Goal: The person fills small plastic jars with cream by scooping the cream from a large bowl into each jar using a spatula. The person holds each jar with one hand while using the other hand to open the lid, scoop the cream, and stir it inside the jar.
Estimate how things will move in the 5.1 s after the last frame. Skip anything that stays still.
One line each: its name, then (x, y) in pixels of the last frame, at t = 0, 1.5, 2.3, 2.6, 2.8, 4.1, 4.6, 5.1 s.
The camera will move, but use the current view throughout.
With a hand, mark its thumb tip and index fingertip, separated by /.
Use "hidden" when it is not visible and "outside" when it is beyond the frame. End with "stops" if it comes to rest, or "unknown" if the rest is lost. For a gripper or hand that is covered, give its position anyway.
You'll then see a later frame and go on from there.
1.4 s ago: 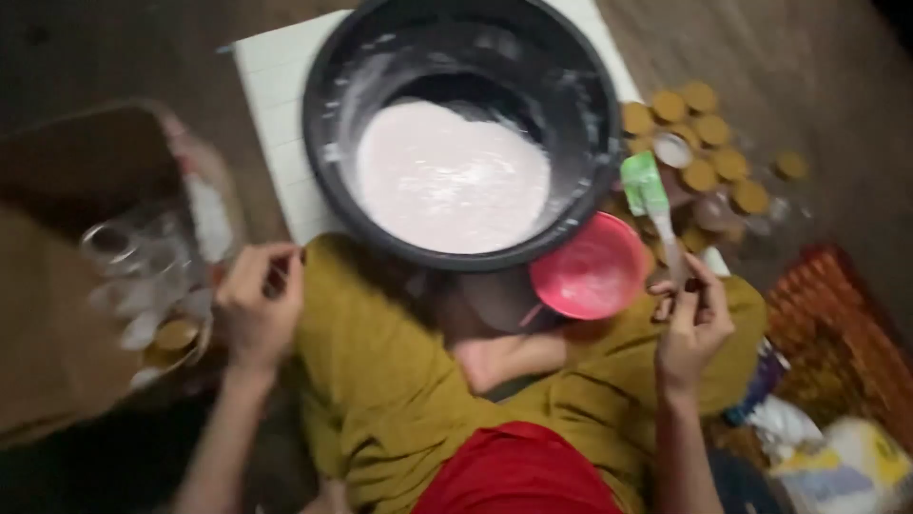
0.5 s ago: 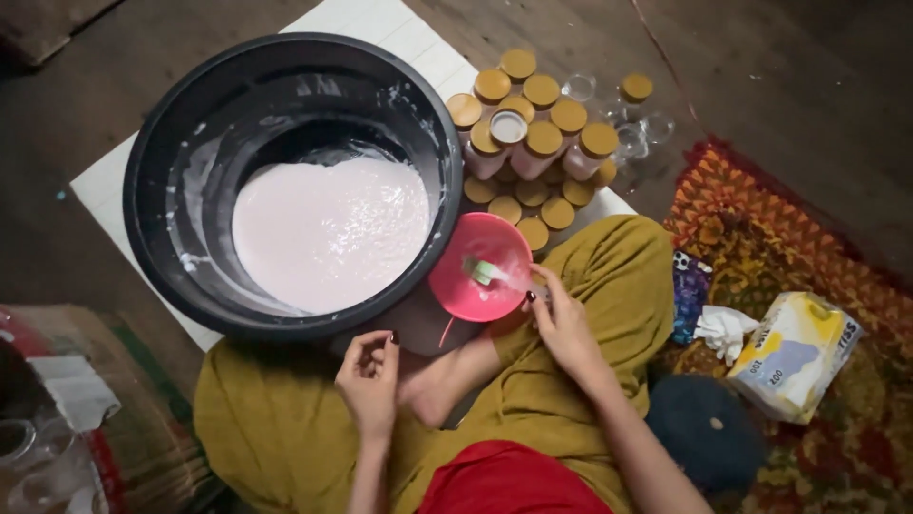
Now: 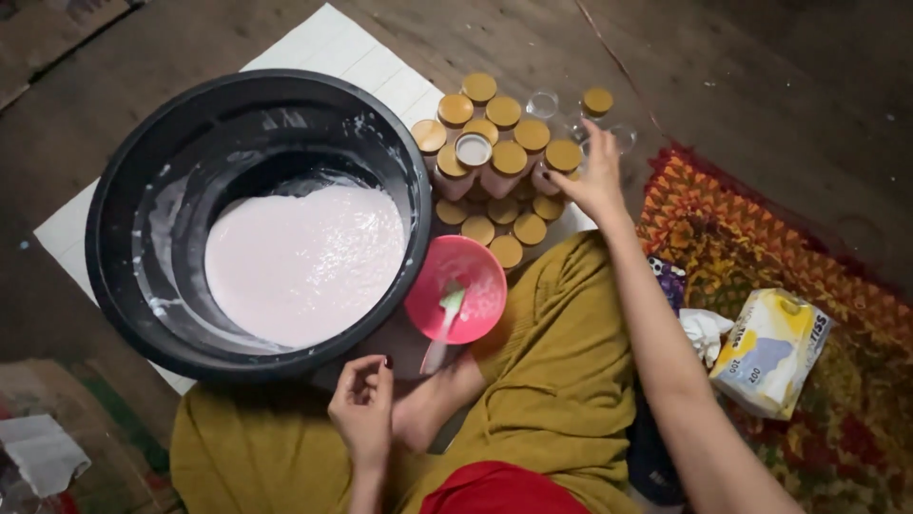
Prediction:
small clear plastic jar: (551, 174) (530, 216) (550, 212) (566, 212) (567, 230) (595, 271) (605, 266) (606, 263)
gold screw lid: (564, 156) (539, 196) (562, 184) (584, 188) (601, 215) (643, 257) (823, 309) (784, 338)
left hand: (386, 370)/(384, 362) (569, 237)/(541, 205) (588, 226)/(568, 199) (601, 231)/(578, 201) (602, 246)/(578, 215) (627, 297)/(608, 248) (648, 297)/(616, 244) (648, 296)/(614, 238)
right hand: (549, 174)/(586, 120) (523, 206)/(548, 191) (543, 192)/(567, 178) (564, 203)/(587, 182) (601, 243)/(575, 205) (622, 253)/(636, 250) (797, 303)/(829, 315) (766, 333)/(788, 330)

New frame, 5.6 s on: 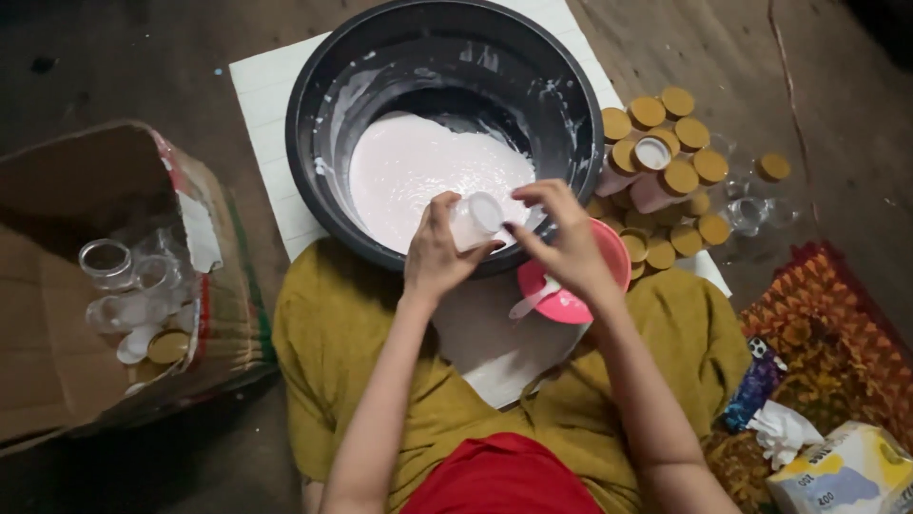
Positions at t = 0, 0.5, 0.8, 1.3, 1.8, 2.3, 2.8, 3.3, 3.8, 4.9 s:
white inner jar cap: (485, 213) (484, 221) (485, 220) (478, 218) (474, 216) (481, 221) (486, 223) (615, 207) (634, 244) (627, 255)
left hand: (495, 247)/(456, 198) (494, 249)/(463, 204) (492, 248)/(463, 206) (494, 248)/(458, 206) (496, 245)/(456, 202) (497, 244)/(461, 207) (498, 248)/(466, 208) (491, 247)/(462, 207) (493, 245)/(461, 206) (485, 234)/(438, 193)
right hand: (512, 229)/(511, 198) (461, 219)/(484, 201) (458, 219)/(481, 201) (452, 216)/(477, 200) (469, 207)/(481, 192) (498, 227)/(510, 230) (499, 230)/(512, 234) (622, 221)/(624, 231) (655, 246)/(657, 247) (543, 310)/(534, 288)

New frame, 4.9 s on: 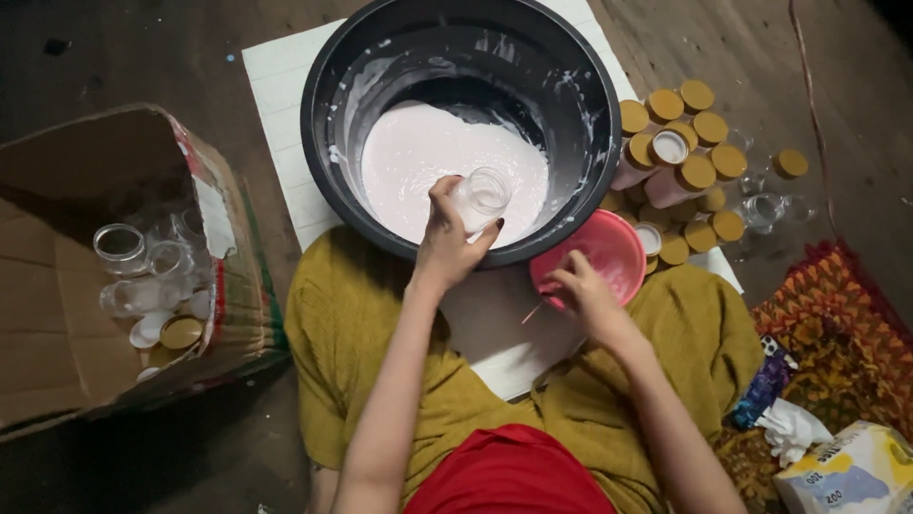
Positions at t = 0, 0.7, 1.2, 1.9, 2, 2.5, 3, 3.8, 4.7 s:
green-tipped spatula: (553, 287) (578, 140) (545, 160) (477, 160) (476, 161) (485, 168) (484, 158) stops
small clear plastic jar: (479, 200) (468, 151) (440, 153) (437, 162) (437, 162) (442, 156) stops
left hand: (502, 226)/(456, 184) (479, 162)/(446, 141) (430, 154)/(420, 142) (421, 145)/(424, 136) (425, 145)/(426, 136) (435, 142)/(428, 132) stops
right hand: (555, 303)/(547, 282) (612, 212)/(607, 192) (579, 216)/(575, 180) (515, 183)/(496, 170) (516, 184)/(497, 167) (516, 188)/(498, 170) (527, 178)/(497, 160) (526, 184)/(498, 159) (525, 195)/(493, 162)

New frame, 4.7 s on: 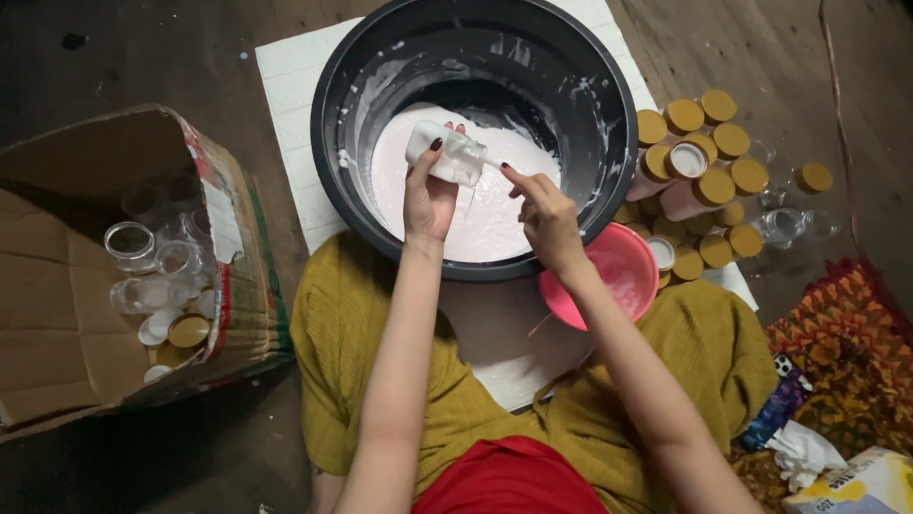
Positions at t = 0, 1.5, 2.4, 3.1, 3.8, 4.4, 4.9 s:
green-tipped spatula: (491, 163) (496, 173) (495, 173) (493, 172) (493, 180) (491, 190) (492, 180)
right hand: (533, 198)/(501, 164) (542, 208)/(513, 175) (532, 204)/(507, 172) (532, 206)/(504, 174) (523, 203)/(507, 178) (523, 210)/(497, 188) (524, 206)/(495, 178)

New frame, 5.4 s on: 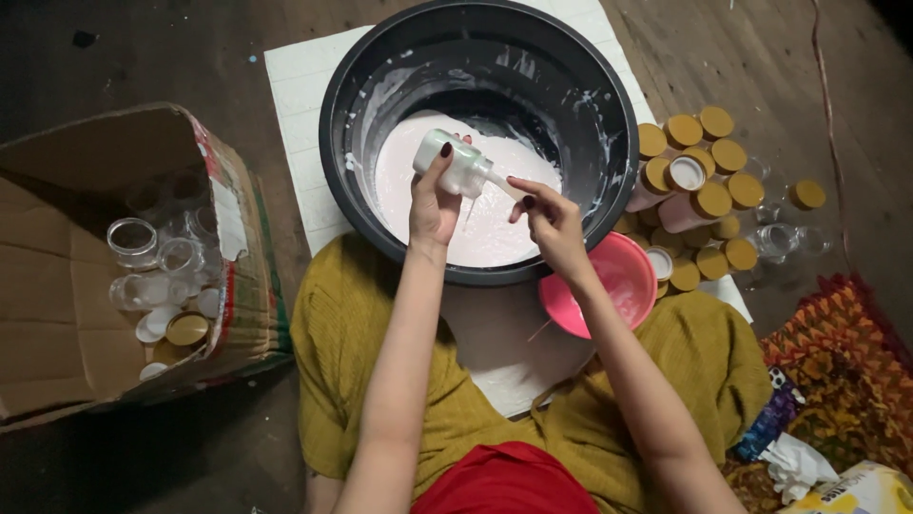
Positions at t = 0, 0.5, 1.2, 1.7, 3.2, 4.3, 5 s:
small clear plastic jar: (452, 164) (455, 156) (464, 151) (459, 149) stops

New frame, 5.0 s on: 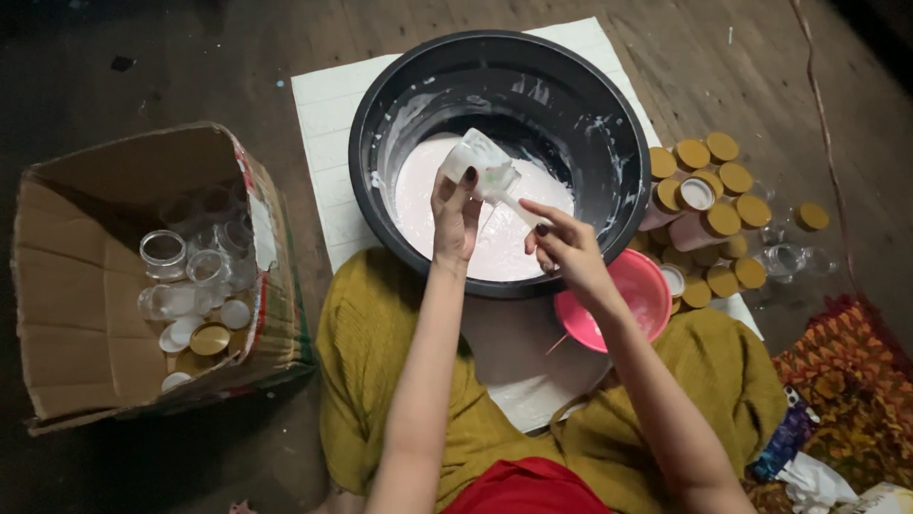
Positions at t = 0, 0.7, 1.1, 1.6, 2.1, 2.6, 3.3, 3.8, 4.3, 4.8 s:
green-tipped spatula: (516, 207) (512, 212) (524, 186) (516, 211) (517, 188) (521, 196) (514, 210) (513, 181) (512, 195) (506, 186)
left hand: (476, 168)/(464, 153) (469, 169)/(464, 152) (468, 167)/(469, 152) (468, 169)/(468, 151) (467, 171)/(467, 152) (458, 168)/(460, 152) (460, 170)/(460, 153) (458, 170)/(463, 154) (447, 167)/(453, 152) (448, 169)/(455, 154)
right hand: (541, 231)/(525, 199) (536, 238)/(519, 202) (555, 231)/(531, 188) (538, 233)/(523, 202) (551, 231)/(523, 187) (546, 224)/(532, 192) (537, 229)/(522, 200) (548, 221)/(520, 183) (541, 223)/(520, 188) (538, 220)/(509, 187)

